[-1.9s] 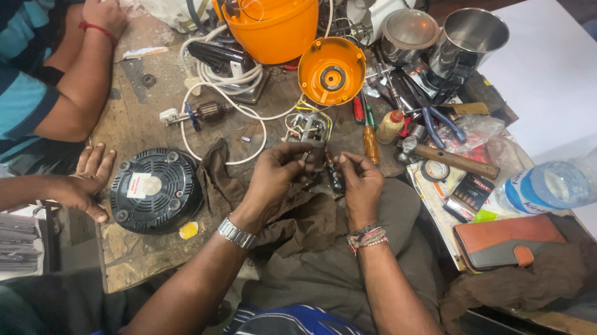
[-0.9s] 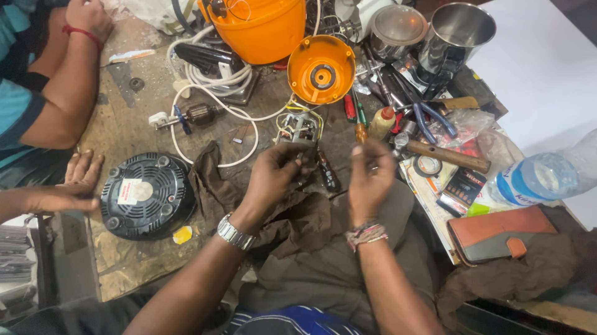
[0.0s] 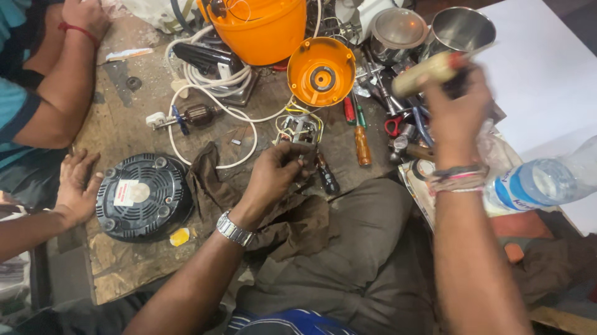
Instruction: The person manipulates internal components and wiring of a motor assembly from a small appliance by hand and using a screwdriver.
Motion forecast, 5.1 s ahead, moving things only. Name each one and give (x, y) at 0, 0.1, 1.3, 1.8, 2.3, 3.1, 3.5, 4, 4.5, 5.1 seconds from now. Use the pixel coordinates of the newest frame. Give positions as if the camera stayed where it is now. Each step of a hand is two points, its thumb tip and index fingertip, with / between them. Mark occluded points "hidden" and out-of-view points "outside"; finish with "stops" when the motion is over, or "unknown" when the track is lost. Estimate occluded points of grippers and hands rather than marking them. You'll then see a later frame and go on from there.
small cream oil bottle with red cap: (427, 73) (368, 112) (346, 141) stops
small green-handled screwdriver: (359, 111) (363, 111) (396, 116) (323, 175) (317, 175) (332, 171) (347, 180) (341, 184) (345, 188) (335, 207)
small metal carbon brush holder: hidden hidden hidden (309, 159) (308, 160) (309, 159) (307, 156) (316, 160) (320, 189) (318, 187)
left hand: (300, 163)/(311, 151) (300, 163)/(311, 150) (301, 167)/(310, 151) (302, 164)/(313, 150) (302, 164)/(314, 150) (303, 164)/(314, 152) (303, 163)/(314, 148) (315, 166)/(316, 150) (317, 185)/(321, 173) (316, 190)/(317, 176)
right hand: (420, 83)/(444, 65) (359, 122)/(376, 103) (391, 121)/(392, 99) (323, 180)/(320, 160) (318, 178)/(313, 161) (333, 179)/(333, 164) (343, 186)/(346, 171) (338, 189)/(342, 174) (340, 191)/(344, 178) (318, 207)/(319, 203)

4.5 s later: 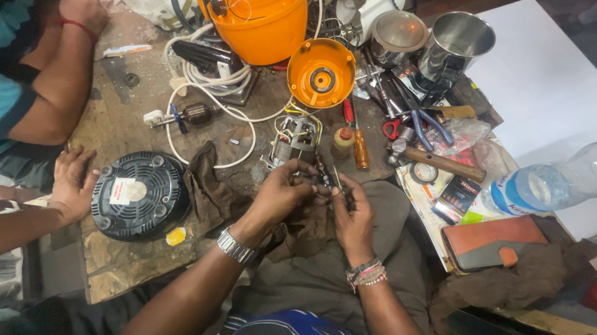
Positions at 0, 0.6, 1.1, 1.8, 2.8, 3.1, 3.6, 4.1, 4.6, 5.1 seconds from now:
small green-handled screwdriver: (340, 187) (330, 206) (340, 201) (317, 197) (318, 192) stops
left hand: (312, 185)/(316, 172) (311, 189)/(312, 175) (312, 187)/(329, 185) (306, 183)/(320, 180) stops
right hand: (335, 191)/(339, 177) (313, 206)/(314, 202) (325, 204)/(324, 206) (325, 221)/(324, 197) (325, 217)/(325, 193) stops

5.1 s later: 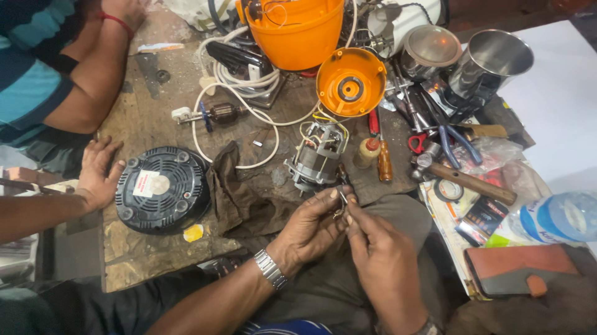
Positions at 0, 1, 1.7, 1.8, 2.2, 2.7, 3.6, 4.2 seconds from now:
small green-handled screwdriver: (344, 200) (344, 199) (345, 201) (344, 201) (388, 203) (395, 161) (385, 151) (385, 151)
small metal carbon brush holder: (340, 192) (339, 191) (340, 192) (341, 192) (338, 186) (330, 187) (330, 186) (340, 179)
left hand: (332, 195)/(344, 190) (332, 194)/(345, 189) (333, 194)/(345, 190) (334, 196)/(346, 191) (332, 185)/(346, 183) (329, 195)/(336, 176) (326, 185)/(333, 171) (293, 161)/(287, 173)
right hand: (350, 221)/(351, 204) (351, 223)/(352, 205) (350, 223)/(351, 204) (351, 222)/(352, 204) (386, 209)/(392, 195) (388, 178)/(399, 156) (332, 197)/(334, 187) (346, 186)/(348, 179)

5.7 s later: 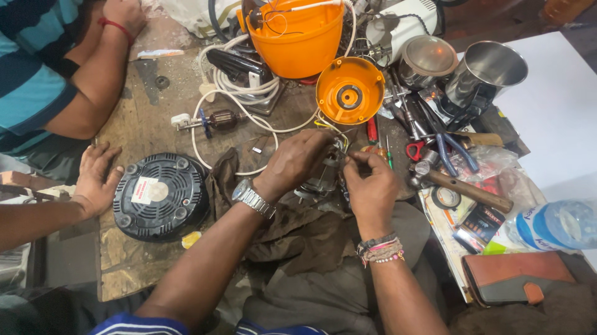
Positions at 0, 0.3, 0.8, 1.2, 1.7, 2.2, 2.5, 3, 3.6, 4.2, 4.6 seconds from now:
left hand: (329, 151)/(330, 138) (329, 148)/(332, 136) (329, 148)/(330, 136) (329, 147)/(331, 136) (330, 149)/(333, 138) (332, 149)/(334, 133) (333, 155)/(337, 132) (336, 165)/(343, 146) stops
right hand: (348, 159)/(354, 155) (346, 157)/(351, 153) (339, 156)/(345, 152) (330, 178)/(348, 158) (339, 169)/(345, 157) (338, 168)/(345, 154) (344, 161)/(348, 152) stops

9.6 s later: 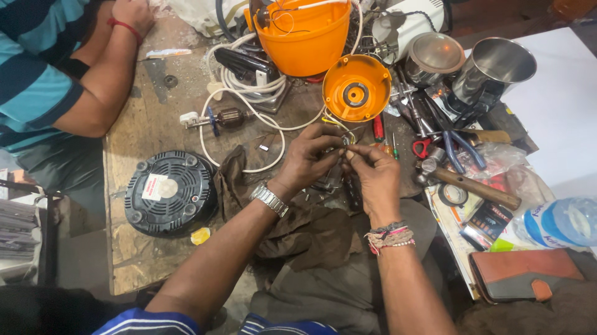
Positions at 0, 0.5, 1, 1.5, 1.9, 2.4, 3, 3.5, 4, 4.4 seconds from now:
right hand: (350, 153)/(347, 147) (347, 151)/(347, 145) (347, 149)/(346, 145) (346, 149)/(348, 144) (346, 149)/(346, 145) (346, 149)/(346, 145) (348, 149)/(349, 146) (350, 150)/(351, 144) (403, 153)/(405, 141) (399, 160)/(398, 146)

